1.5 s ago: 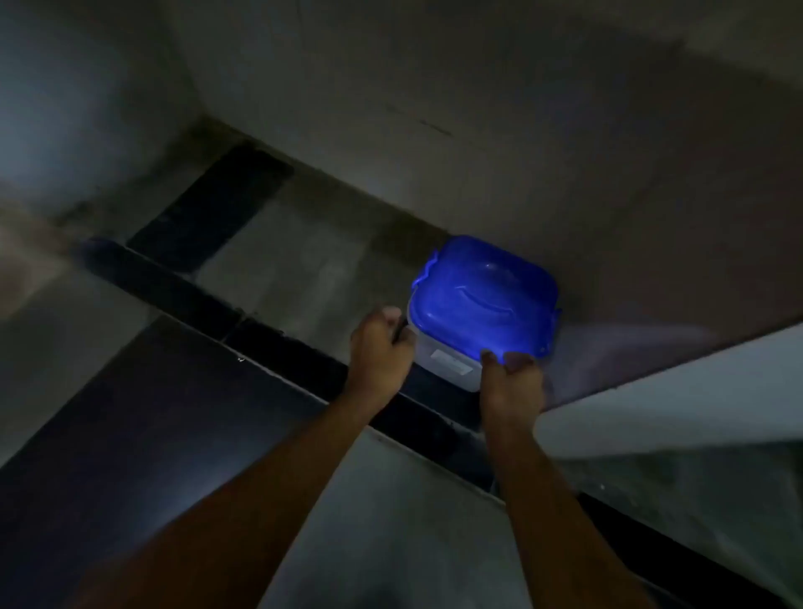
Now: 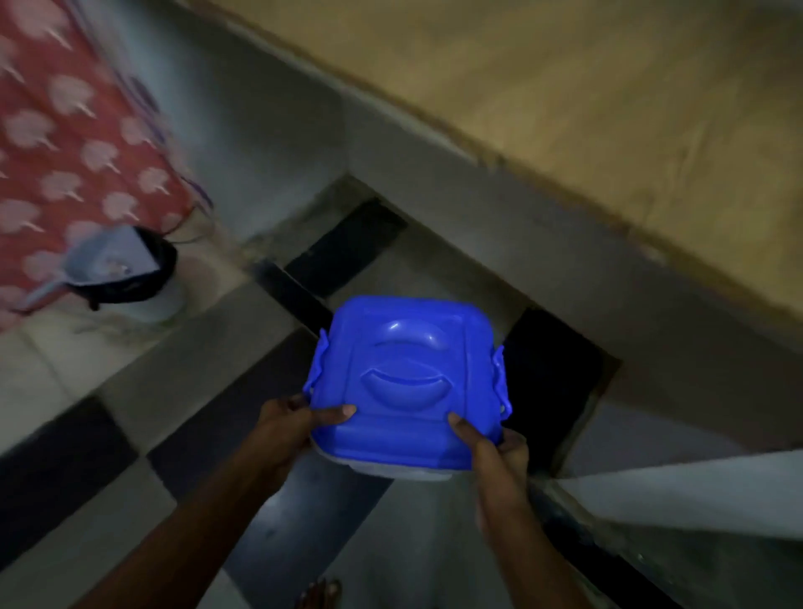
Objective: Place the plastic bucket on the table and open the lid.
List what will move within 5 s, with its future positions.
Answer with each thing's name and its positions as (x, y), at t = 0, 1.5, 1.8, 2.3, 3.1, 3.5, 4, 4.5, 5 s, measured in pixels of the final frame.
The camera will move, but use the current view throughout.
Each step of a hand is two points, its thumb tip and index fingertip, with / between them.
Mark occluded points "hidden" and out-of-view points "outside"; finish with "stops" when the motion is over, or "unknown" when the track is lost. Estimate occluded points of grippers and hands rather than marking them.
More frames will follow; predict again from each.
translucent plastic bucket: (408, 421) hidden hidden outside outside outside outside outside outside
blue plastic lid: (408, 379) hidden hidden outside outside outside outside outside outside

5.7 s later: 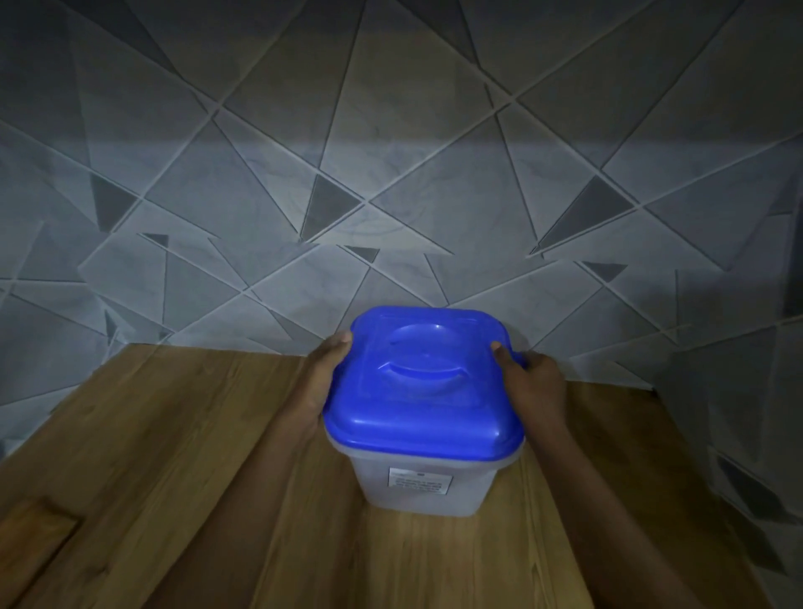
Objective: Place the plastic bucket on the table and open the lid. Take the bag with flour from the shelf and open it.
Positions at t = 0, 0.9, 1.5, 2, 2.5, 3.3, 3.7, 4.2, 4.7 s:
blue plastic lid: (424, 379) (489, 329) (628, 374) (608, 449) (581, 471) (579, 463) (579, 463) (579, 463) hidden
left hand: (355, 337)/(365, 339) (398, 300)/(403, 296) (607, 406)/(558, 365) (589, 482)/(558, 455) (566, 525)/(536, 479) (559, 534)/(551, 508) (435, 583)/(435, 560) (27, 537)/(31, 514) outside
right hand: (497, 343)/(503, 369) (604, 349)/(600, 342) (743, 452)/(766, 442) (667, 513)/(695, 525) (628, 540)/(635, 565) (611, 565)/(613, 561) (483, 570)/(484, 566) (135, 490)/(132, 483) outside

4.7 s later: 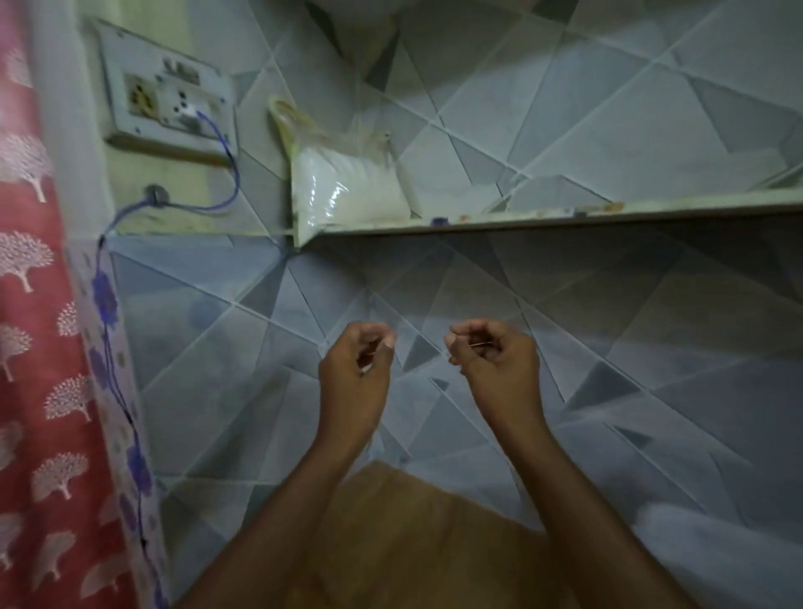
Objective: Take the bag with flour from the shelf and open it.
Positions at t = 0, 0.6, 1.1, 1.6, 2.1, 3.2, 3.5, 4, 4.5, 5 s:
clear zip bag of flour: (345, 182) (345, 182) (349, 192) (354, 178) (315, 164) (290, 336) (350, 439) (423, 533) (452, 562) (465, 586)
left hand: (392, 337)/(392, 332) (308, 193)/(294, 186) (297, 121)/(294, 123) (289, 73)/(296, 76) (180, 25)/(204, 44) (130, 178)/(155, 206) (217, 305)/(233, 330) (337, 423)/(345, 443) (390, 492)/(404, 504) (417, 530)/(407, 528)
right hand: (454, 336)/(454, 333) (351, 190)/(359, 187) (376, 140)/(384, 137) (391, 111)/(420, 123) (354, 77)/(376, 80) (378, 216)/(384, 221) (441, 313)/(442, 317) (504, 425)/(505, 431) (515, 468)/(511, 468) (502, 483)/(508, 478)

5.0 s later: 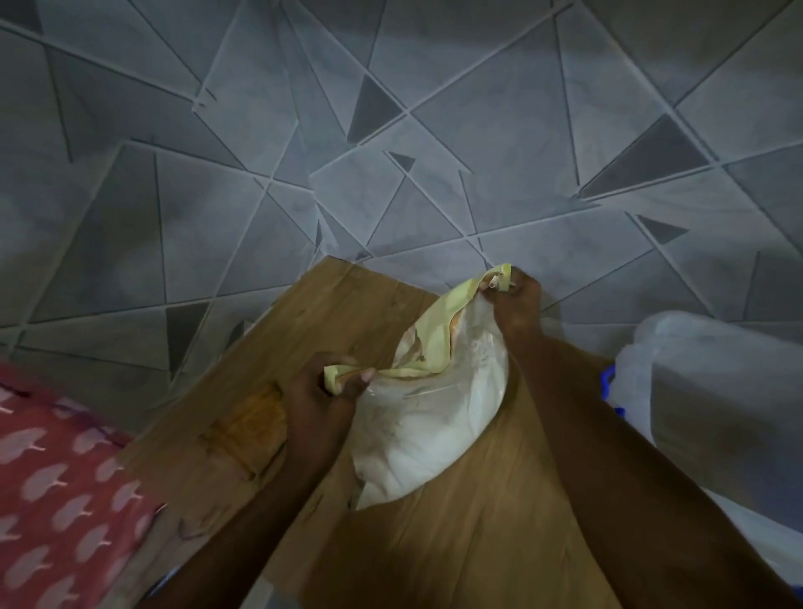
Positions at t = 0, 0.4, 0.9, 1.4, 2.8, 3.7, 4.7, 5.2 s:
clear zip bag of flour: (429, 396) (425, 400) (424, 404) (430, 382) (412, 398) (400, 406) (407, 390) (402, 393)
left hand: (370, 372)/(358, 371) (356, 398)/(339, 394) (487, 287)/(480, 283) (522, 265)/(497, 273) (489, 298)/(477, 297) (462, 328)/(430, 339) (397, 361)/(380, 367) (389, 361)/(374, 368)
right hand: (479, 293)/(487, 287) (489, 288)/(506, 281) (512, 291)/(520, 285) (518, 288)/(513, 282) (470, 334)/(454, 324) (432, 358)/(419, 348) (353, 405)/(345, 396) (362, 396)/(357, 390)

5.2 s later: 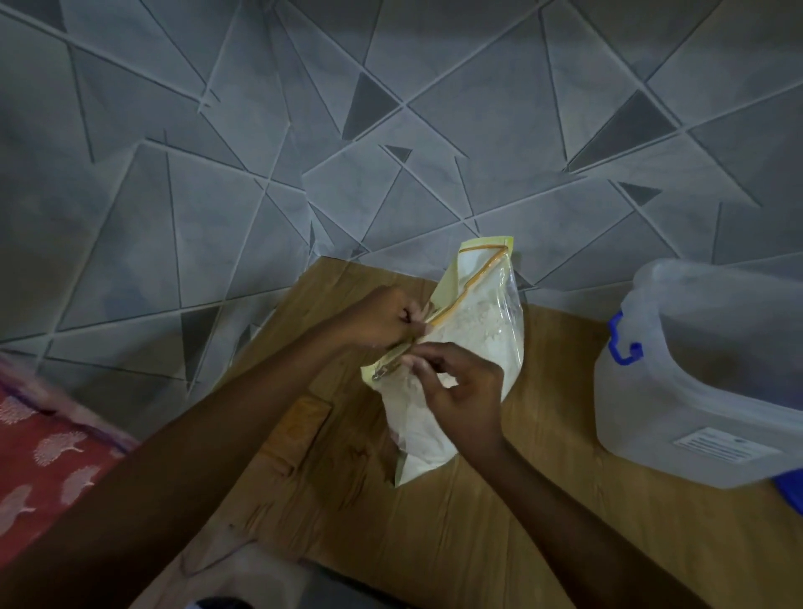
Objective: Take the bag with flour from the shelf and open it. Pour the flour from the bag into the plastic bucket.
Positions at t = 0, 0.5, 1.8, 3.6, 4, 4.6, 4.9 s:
clear zip bag of flour: (452, 352) (449, 370) (460, 351) (542, 206) (620, 189) (700, 198) (703, 199)
left hand: (430, 328)/(415, 337) (424, 349)/(414, 350) (392, 293)/(402, 295) (382, 141)/(398, 132) (449, 60)/(480, 55) (539, 1)/(577, 4) (538, 2)/(562, 9)
right hand: (420, 356)/(416, 350) (477, 324)/(445, 295) (439, 333)/(434, 300) (648, 97)/(677, 140) (774, 101)/(801, 151) outside outside

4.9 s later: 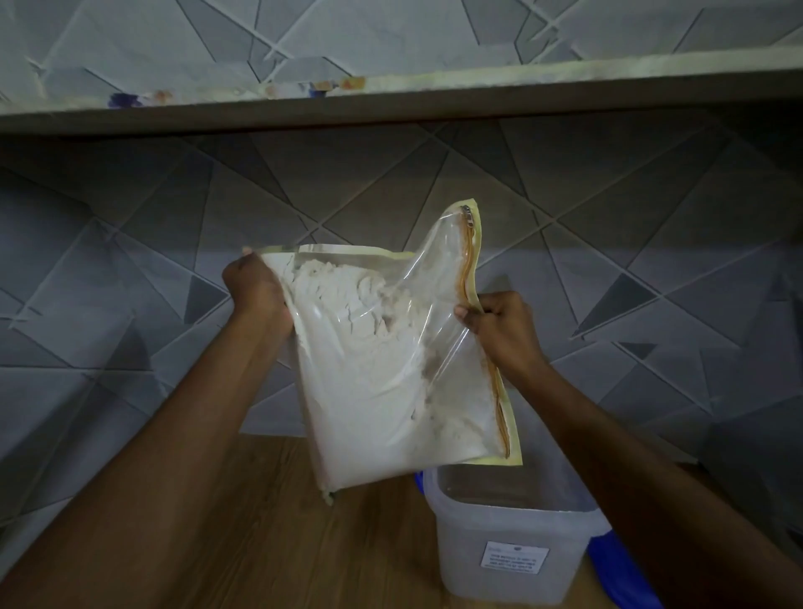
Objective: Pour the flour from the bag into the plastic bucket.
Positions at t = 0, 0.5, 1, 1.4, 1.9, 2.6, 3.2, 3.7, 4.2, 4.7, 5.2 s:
clear zip bag of flour: (391, 358) (392, 356) (395, 355) (399, 351) (397, 349) (403, 346) (400, 332) (394, 335) (396, 330) stops
left hand: (252, 252)/(274, 253) (261, 240)/(287, 243) (264, 231)/(288, 238) (268, 224)/(290, 234) (265, 226)/(286, 234) (277, 215)/(293, 222) (275, 194)/(288, 199) (278, 188)/(292, 197) (282, 182)/(294, 196) (293, 175)/(306, 190) (292, 174)/(308, 189)
right hand: (455, 307)/(476, 333) (463, 313)/(464, 331) (460, 319)/(465, 336) (464, 315)/(470, 339) (460, 317)/(481, 341) (465, 319)/(484, 345) (465, 311)/(473, 328) (466, 317)/(470, 329) (458, 314)/(470, 331) (469, 315)/(481, 328) (460, 325)/(469, 335)

